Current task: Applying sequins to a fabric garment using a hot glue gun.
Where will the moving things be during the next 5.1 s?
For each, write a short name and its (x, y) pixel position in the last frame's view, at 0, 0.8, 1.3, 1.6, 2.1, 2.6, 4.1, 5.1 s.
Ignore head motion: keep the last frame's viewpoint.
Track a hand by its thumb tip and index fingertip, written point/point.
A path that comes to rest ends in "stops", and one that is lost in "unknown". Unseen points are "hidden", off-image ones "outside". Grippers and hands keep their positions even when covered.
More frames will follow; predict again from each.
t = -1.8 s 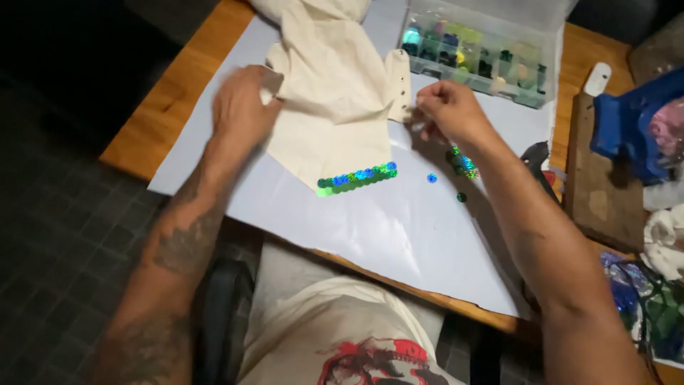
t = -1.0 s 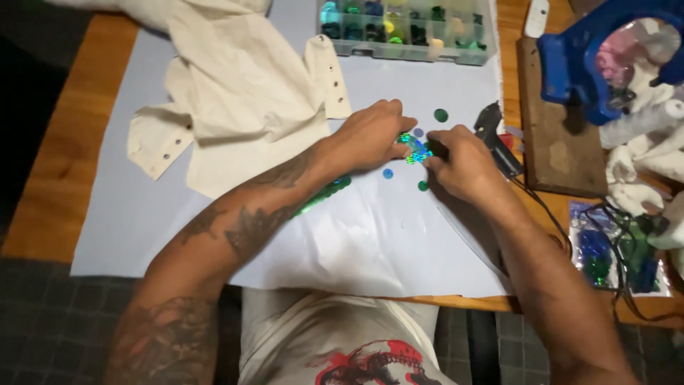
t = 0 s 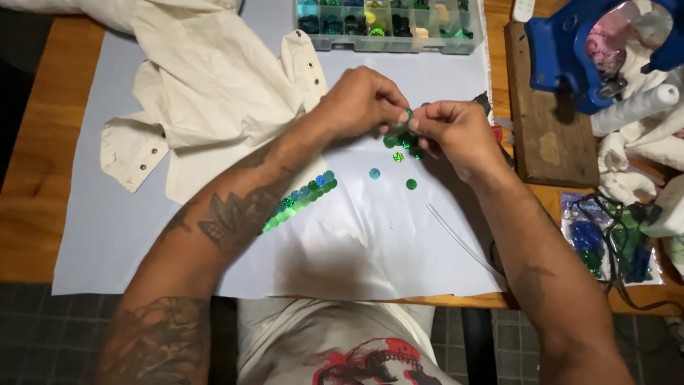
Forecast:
pile of green and blue sequins: (403, 143) (391, 151) (394, 154) stops
left hand: (408, 118)/(407, 117) (382, 174)/(379, 146) (306, 26)/(312, 16) (307, 26)/(309, 4) (301, 24)/(311, 18) (309, 18)/(308, 6) (389, 136)/(396, 130) (392, 161)/(389, 151)
right hand: (409, 121)/(410, 121) (396, 172)/(389, 131) (370, 24)/(362, 17) (353, 31)/(349, 24) (359, 27)/(349, 29) (359, 23)/(346, 33) (412, 141)/(408, 136) (398, 166)/(398, 151)

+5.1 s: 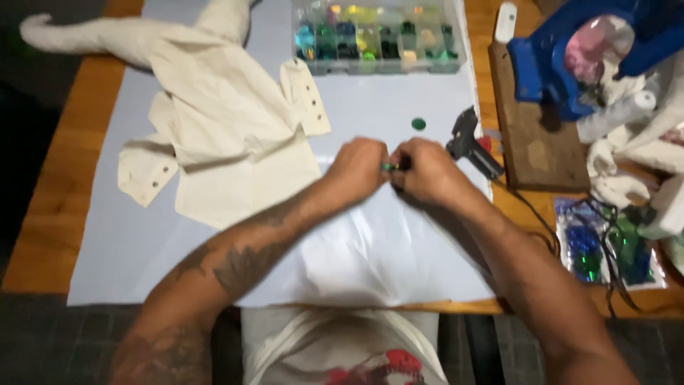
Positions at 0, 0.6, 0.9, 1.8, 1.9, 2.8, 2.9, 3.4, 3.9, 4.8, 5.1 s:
left hand: (387, 174)/(384, 165) (375, 165)/(387, 148) (385, 193)/(382, 155) (384, 151)/(391, 133) (373, 152)/(384, 124) (374, 156)/(385, 143) (368, 153)/(380, 137) (395, 253)/(401, 241) (396, 261)/(402, 255) stops
right hand: (393, 179)/(392, 164) (429, 164)/(416, 142) (409, 193)/(396, 155) (423, 166)/(410, 146) (424, 181)/(414, 156) (406, 154)/(400, 143) (408, 154)/(401, 140) (379, 87)/(375, 81) (327, 37)/(340, 45) (330, 37)/(336, 36) (326, 31)/(325, 29)

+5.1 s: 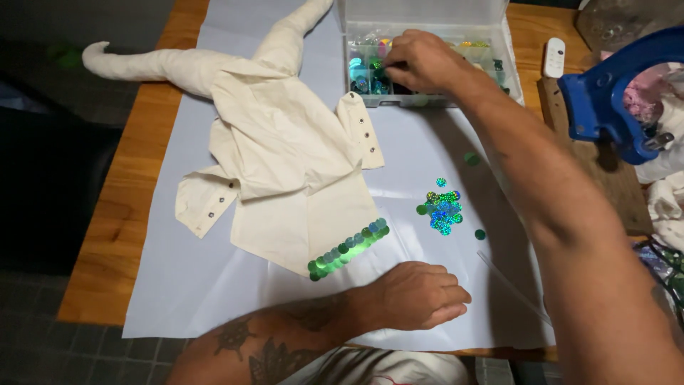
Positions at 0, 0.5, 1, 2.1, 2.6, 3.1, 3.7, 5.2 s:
cream fabric garment with horns: (293, 152) (293, 152) (293, 152) (293, 152) (293, 152) (293, 152) (295, 157) (300, 171)
pile of green and blue sequins: (441, 210) (441, 210) (441, 210) (441, 210) (427, 211) (437, 218) stops
pinch of glittery green sequins: (383, 71) (425, 164) hidden hidden hidden hidden hidden hidden
left hand: (463, 306)/(466, 301) (464, 313)/(455, 306) (467, 311)/(459, 306) (429, 312)/(436, 304) (431, 304)/(435, 299) (430, 286)/(418, 287) (273, 235)/(250, 226) (321, 240)/(325, 221)
right hand: (388, 70)/(386, 68) (430, 163)/(440, 168) (460, 213)/(465, 192) (461, 211)/(453, 196) (438, 218)/(435, 207) (428, 202)/(417, 185) (340, 187)/(362, 181) (343, 272)/(348, 245)

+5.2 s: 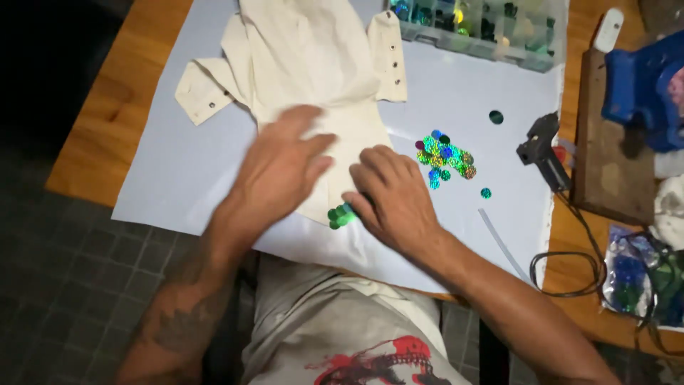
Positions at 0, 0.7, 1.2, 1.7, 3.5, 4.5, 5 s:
black hot glue gun: (543, 150) (548, 142) (551, 149) (517, 188) (443, 222) (374, 250) (359, 237)
long translucent glue stick: (508, 257) (508, 257) (508, 257) hidden hidden (492, 305) (475, 291)
left hand: (327, 157)/(334, 140) (415, 147)/(424, 137) (430, 199)/(433, 189) (502, 219)/(502, 195) (428, 229)/(442, 217) (378, 260)/(401, 239) (375, 248)/(391, 225)
right hand: (343, 194)/(353, 169) (536, 165)/(562, 143) (538, 176)/(554, 160) (492, 207)/(498, 187) outside/(670, 192) (425, 259)/(422, 251) (411, 243)/(408, 235)

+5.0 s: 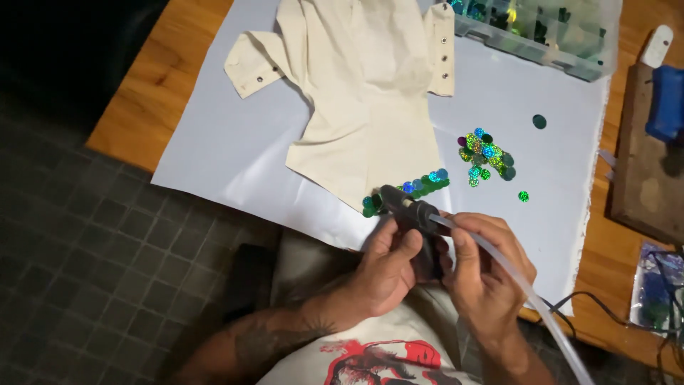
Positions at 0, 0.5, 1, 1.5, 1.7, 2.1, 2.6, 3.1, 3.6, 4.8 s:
black hot glue gun: (414, 218) (407, 213) (406, 206) (405, 206) (407, 205) (411, 202) (416, 200) (421, 199) (423, 196) (434, 195)
long translucent glue stick: (523, 284) (513, 277) (510, 269) (508, 262) (510, 261) (510, 260) (513, 256) (523, 257) (528, 256) (537, 261)
left hand: (417, 234)/(431, 215) (411, 232)/(427, 219) (408, 224)/(423, 211) (410, 223)/(420, 209) (412, 223)/(422, 209) (416, 221)/(425, 208) (421, 220)/(427, 204) (424, 218)/(432, 206) (429, 214)/(437, 201) (438, 213)/(449, 199)
right hand: (463, 230)/(458, 223) (453, 224)/(449, 217) (445, 212)/(442, 208) (441, 207)/(440, 203) (444, 205)/(441, 203) (446, 205)/(446, 203) (450, 202)/(449, 201) (453, 202)/(452, 200) (458, 199)/(457, 197) (467, 198)/(466, 196)

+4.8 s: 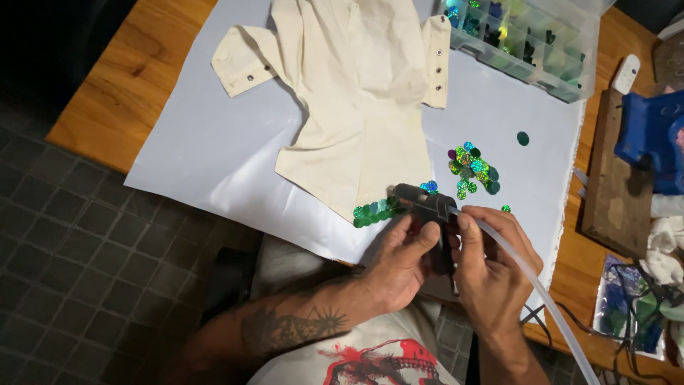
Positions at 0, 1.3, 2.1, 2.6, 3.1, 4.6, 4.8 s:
black hot glue gun: (431, 209) (567, 183) stops
long translucent glue stick: (537, 283) (648, 251) (635, 225) stops
small stack of blue-green sequins: hidden hidden hidden (470, 153) (405, 169) (386, 178) (385, 176)
left hand: (434, 227)/(444, 212) (573, 208)/(551, 200) (482, 241)/(475, 222) (381, 186)/(382, 179) (399, 172)/(398, 153) (386, 177)/(385, 169) (384, 175)/(383, 171)
right hand: (467, 216)/(466, 213) (633, 255)/(605, 271) (501, 186)/(505, 170) (475, 156)/(476, 148) (404, 172)/(402, 166) (418, 173)/(411, 159) (412, 173)/(407, 164)

